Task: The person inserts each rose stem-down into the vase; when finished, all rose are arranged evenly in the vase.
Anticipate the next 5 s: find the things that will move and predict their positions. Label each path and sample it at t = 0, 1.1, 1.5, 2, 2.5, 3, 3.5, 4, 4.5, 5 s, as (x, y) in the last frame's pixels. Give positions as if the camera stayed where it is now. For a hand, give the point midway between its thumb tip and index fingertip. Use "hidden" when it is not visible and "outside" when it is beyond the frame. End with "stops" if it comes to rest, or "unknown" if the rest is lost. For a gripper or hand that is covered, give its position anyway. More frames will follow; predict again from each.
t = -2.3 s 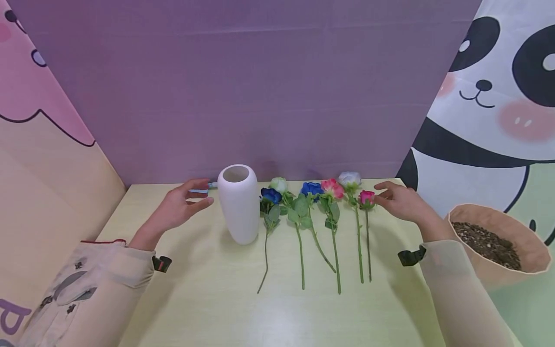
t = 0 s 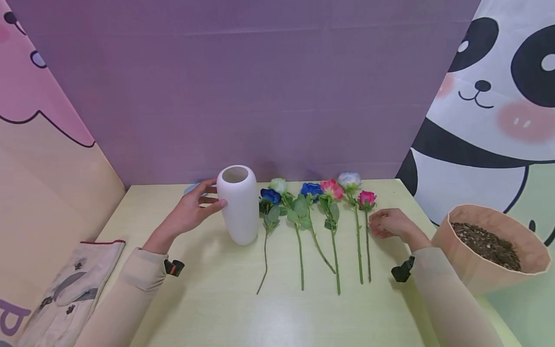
hot pink rose: (367, 225) (366, 224) (370, 220) (370, 215) (366, 202) (361, 191) (361, 181) (357, 174) (354, 171) (348, 164)
right hand: (377, 218) (373, 224) (376, 219) (377, 211) (374, 199) (369, 188) (366, 182) (363, 174) (360, 170) (352, 163)

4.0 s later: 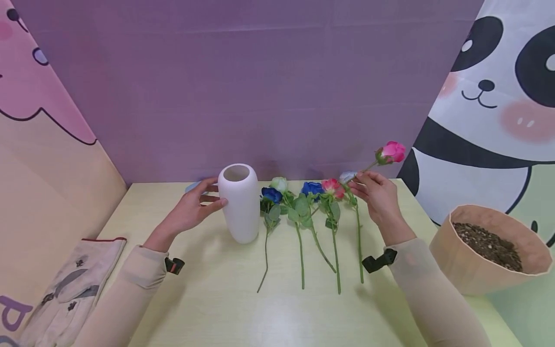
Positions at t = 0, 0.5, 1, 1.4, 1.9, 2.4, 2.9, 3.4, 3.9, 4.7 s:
hot pink rose: (359, 173) (356, 170) (350, 164) (342, 160) (333, 151) (321, 146) (311, 144) (301, 144) (295, 144) (285, 139)
right hand: (365, 174) (362, 170) (354, 163) (348, 159) (340, 150) (328, 145) (314, 146) (299, 149) (292, 150) (282, 149)

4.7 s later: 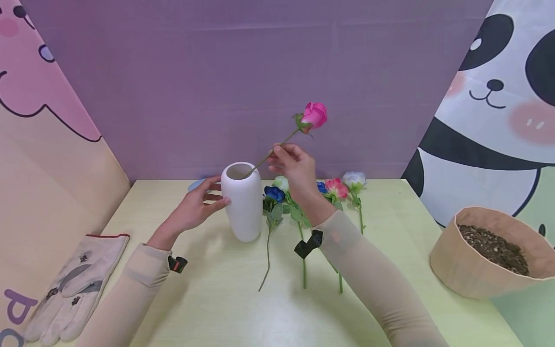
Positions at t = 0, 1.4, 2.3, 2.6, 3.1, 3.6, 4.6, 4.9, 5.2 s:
hot pink rose: (288, 138) (270, 139) (257, 142) (256, 143) (234, 165) stops
right hand: (286, 148) (271, 154) (263, 163) (262, 163) (264, 164) (273, 166) (305, 173) (316, 175) (325, 180)

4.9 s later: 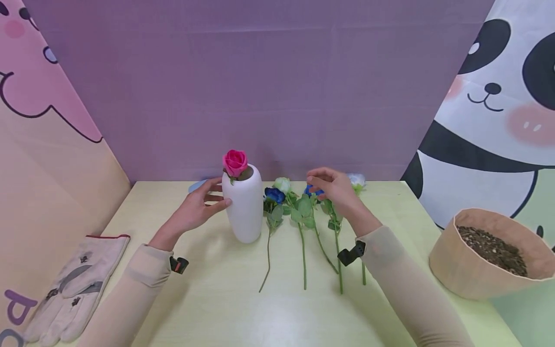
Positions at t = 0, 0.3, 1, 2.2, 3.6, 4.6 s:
pale blue-white rose: (358, 185) (358, 185) (358, 185) (358, 185) (359, 216) (360, 215)
right hand: (317, 176) (326, 181) (348, 189) (366, 206) (366, 217) (368, 213)

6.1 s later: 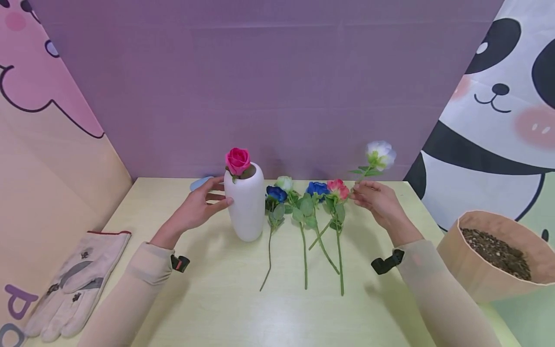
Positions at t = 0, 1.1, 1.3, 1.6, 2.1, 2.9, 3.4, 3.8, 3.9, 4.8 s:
pale blue-white rose: (354, 191) (354, 167) (353, 162) (349, 160) (345, 152) (334, 141) (326, 140) (322, 134) (321, 134) (313, 128)
right hand: (363, 186) (361, 165) (359, 163) (355, 159) (351, 154) (339, 143) (324, 143) (315, 141) (313, 141) (302, 139)

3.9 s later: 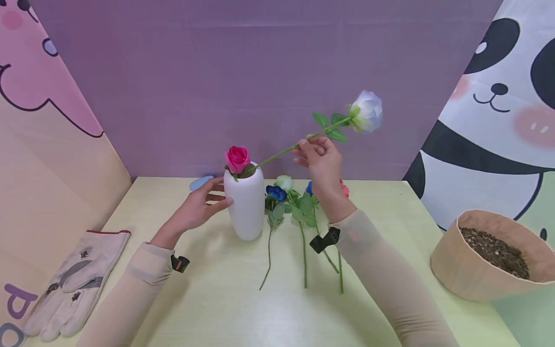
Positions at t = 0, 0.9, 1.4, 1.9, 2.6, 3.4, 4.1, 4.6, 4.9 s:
pale blue-white rose: (321, 133) (313, 127) (304, 121) (290, 118) (284, 125) (283, 127) (268, 120) (263, 122) (257, 124)
right hand: (313, 140) (302, 138) (293, 140) (278, 148) (273, 153) (271, 152) (270, 153) (268, 154) (265, 156)

